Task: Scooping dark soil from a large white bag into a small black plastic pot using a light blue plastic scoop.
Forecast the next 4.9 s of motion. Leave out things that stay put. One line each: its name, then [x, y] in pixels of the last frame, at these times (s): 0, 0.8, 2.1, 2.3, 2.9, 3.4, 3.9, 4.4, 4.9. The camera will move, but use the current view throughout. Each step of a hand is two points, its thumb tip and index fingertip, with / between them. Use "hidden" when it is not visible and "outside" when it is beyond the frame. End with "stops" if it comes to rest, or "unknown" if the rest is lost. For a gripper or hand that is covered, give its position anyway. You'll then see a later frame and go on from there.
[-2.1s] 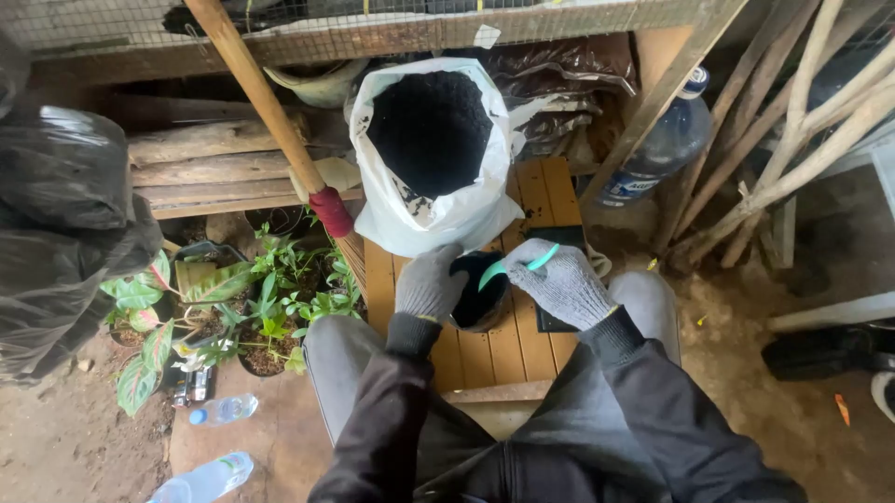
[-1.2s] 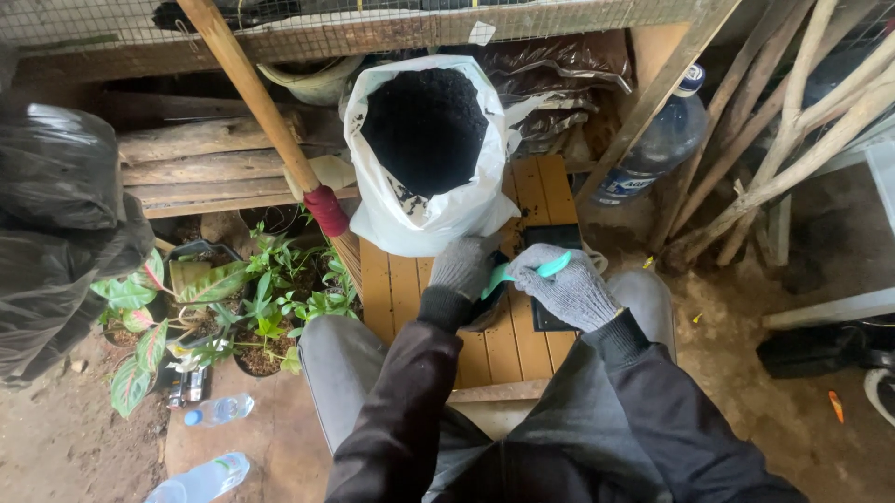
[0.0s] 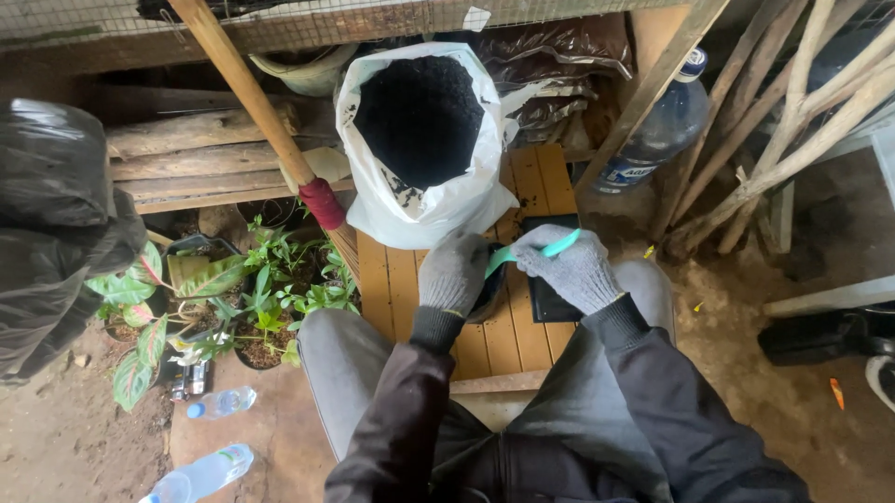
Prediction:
light blue plastic scoop: [523, 253] [518, 245] [496, 268] [493, 260] [500, 266] [491, 284] [496, 274] [492, 278] [489, 286]
small black plastic pot: [489, 286] [471, 284] [463, 283] stops
left hand: [486, 251]/[486, 248] [450, 264]/[445, 260] [417, 253]/[427, 262] [427, 257]/[440, 265] stops
right hand: [507, 250]/[508, 247] [514, 246]/[504, 245] [486, 289]/[482, 271] [478, 287]/[476, 259] [482, 276]/[484, 262] [480, 283]/[475, 282] [485, 275]/[479, 277] [481, 277]/[472, 280] [449, 285]/[473, 281]

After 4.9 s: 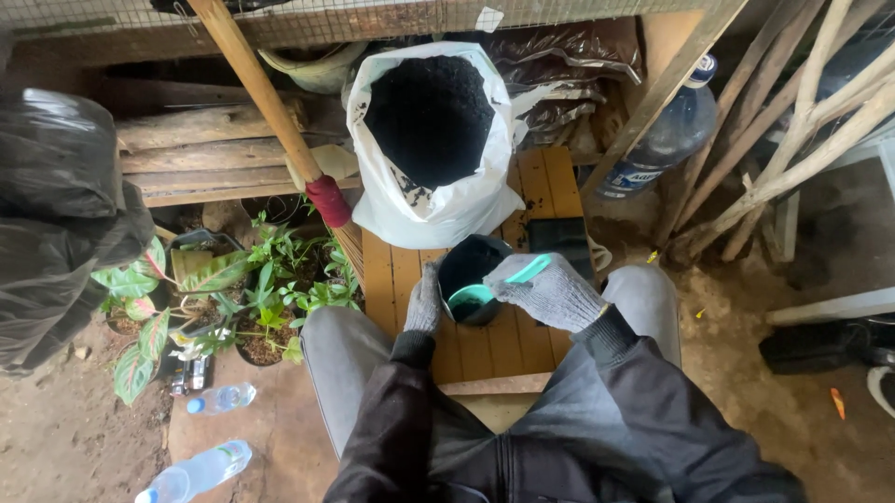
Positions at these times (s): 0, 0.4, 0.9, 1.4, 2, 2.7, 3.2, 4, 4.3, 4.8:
light blue plastic scoop: [498, 286] [506, 268] [509, 249] [511, 260] [505, 274] [504, 268] [487, 259] [490, 263] [496, 262] [498, 257]
left hand: [438, 249]/[451, 260] [436, 252]/[450, 259] [442, 248]/[453, 257] [439, 250]/[454, 255] [436, 252]/[452, 254] [438, 253]/[441, 251] [441, 256]/[447, 246] stops
right hand: [458, 284]/[481, 280] [484, 272]/[487, 266] [490, 261]/[496, 253] [497, 274]/[496, 267] [492, 284]/[497, 282] [491, 274]/[488, 264] [473, 270]/[467, 255] [480, 282]/[471, 256] [496, 275]/[480, 252] [488, 277]/[487, 258]

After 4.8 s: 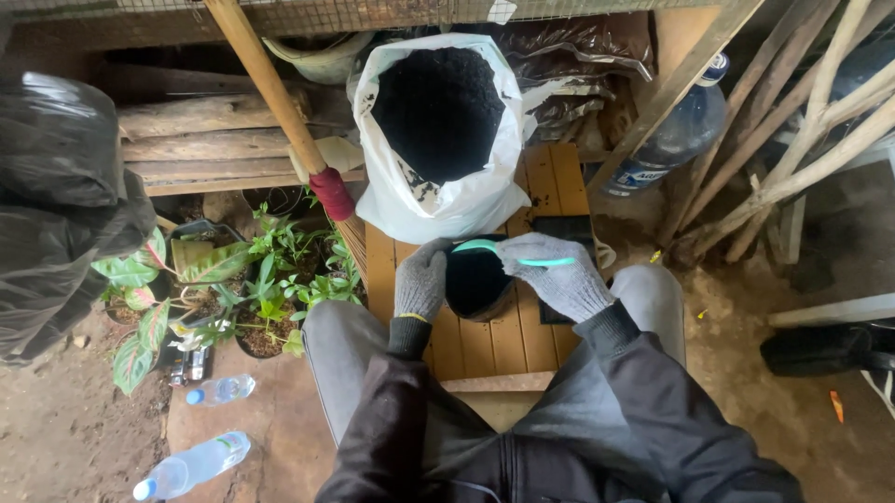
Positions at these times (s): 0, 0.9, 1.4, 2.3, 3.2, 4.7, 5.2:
light blue plastic scoop: [508, 254] [521, 253] [519, 266] [540, 247] [546, 151] [476, 147] [509, 131]
left hand: [440, 253]/[451, 239] [435, 250]/[448, 249] [441, 253]/[447, 250] [423, 253]/[436, 257] [412, 188]/[386, 164] [423, 175]/[368, 152] [420, 178]/[369, 155]
right hand: [497, 274]/[496, 256] [508, 258]/[505, 250] [506, 262]/[503, 264] [526, 231]/[520, 238] [528, 153]/[540, 144] [465, 168]/[458, 145] [492, 130]/[502, 120]

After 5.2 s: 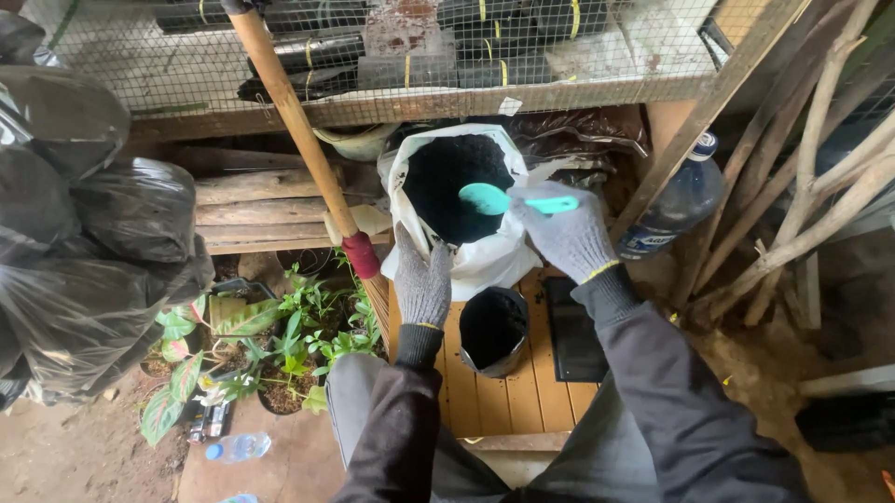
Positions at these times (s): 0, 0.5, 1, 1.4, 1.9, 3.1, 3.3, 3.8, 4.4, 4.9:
light blue plastic scoop: [516, 203] [515, 212] [511, 217] [514, 220] [515, 223] [515, 218] [515, 218] [517, 217] [528, 223] [540, 260]
left hand: [441, 241]/[398, 221] [438, 237]/[396, 222] [425, 248]/[404, 216] [423, 253]/[400, 224] [427, 250]/[405, 223] [427, 233]/[401, 220] [433, 231]/[406, 219] [432, 233]/[406, 219] [412, 250]/[416, 251] [432, 270]/[453, 279]
right hand: [501, 202]/[510, 193] [500, 203]/[510, 221] [493, 208]/[508, 212] [504, 206]/[515, 212] [508, 204]/[513, 215] [533, 205]/[536, 211] [535, 203]/[541, 212] [531, 198]/[535, 208] [548, 208]/[545, 217] [561, 245]/[556, 247]

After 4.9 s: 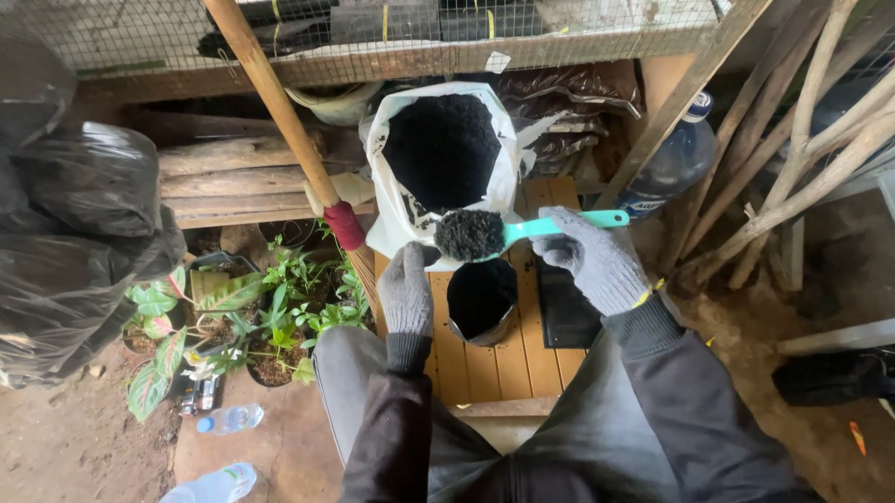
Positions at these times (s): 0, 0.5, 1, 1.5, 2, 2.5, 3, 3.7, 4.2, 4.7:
light blue plastic scoop: [529, 228] [536, 268] [536, 277] [531, 278] [523, 279] [522, 276] [528, 270] [519, 285] [516, 288] [514, 292]
left hand: [416, 240]/[438, 250] [442, 263]/[457, 262] [448, 271]/[463, 267] [445, 277]/[458, 273] [443, 281]/[455, 274] [448, 277]/[457, 270] [449, 273]/[452, 268] [445, 277]/[458, 269] stops
right hand: [550, 212]/[545, 215] [556, 254]/[557, 257] [548, 264]/[555, 266] [522, 268]/[530, 265] [524, 275]/[518, 270] [536, 285]/[512, 276] [538, 280]/[517, 274] [517, 299]/[510, 281] [515, 305]/[505, 295] [502, 289]/[502, 285]

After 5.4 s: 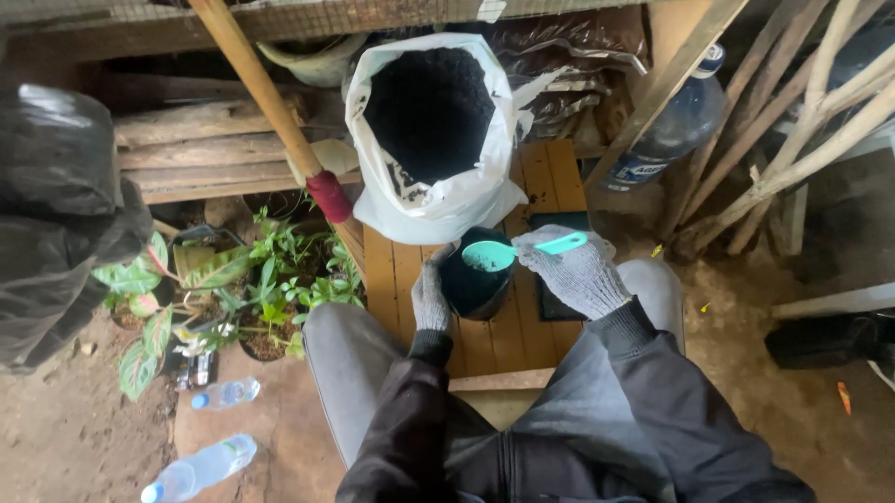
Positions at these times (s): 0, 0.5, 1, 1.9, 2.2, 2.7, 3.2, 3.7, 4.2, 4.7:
light blue plastic scoop: [522, 251] [525, 244] [505, 256] [519, 257] [511, 260] [504, 273] [503, 281] [514, 263] [516, 258] [498, 260]
right hand: [513, 241]/[516, 230] [500, 261]/[519, 229] [496, 272]/[494, 259] [494, 262]/[513, 254] [498, 265]/[505, 254] [493, 275]/[498, 260] [485, 290]/[486, 268] [507, 260]/[497, 263] [501, 254]/[506, 248] [484, 269]/[489, 259]

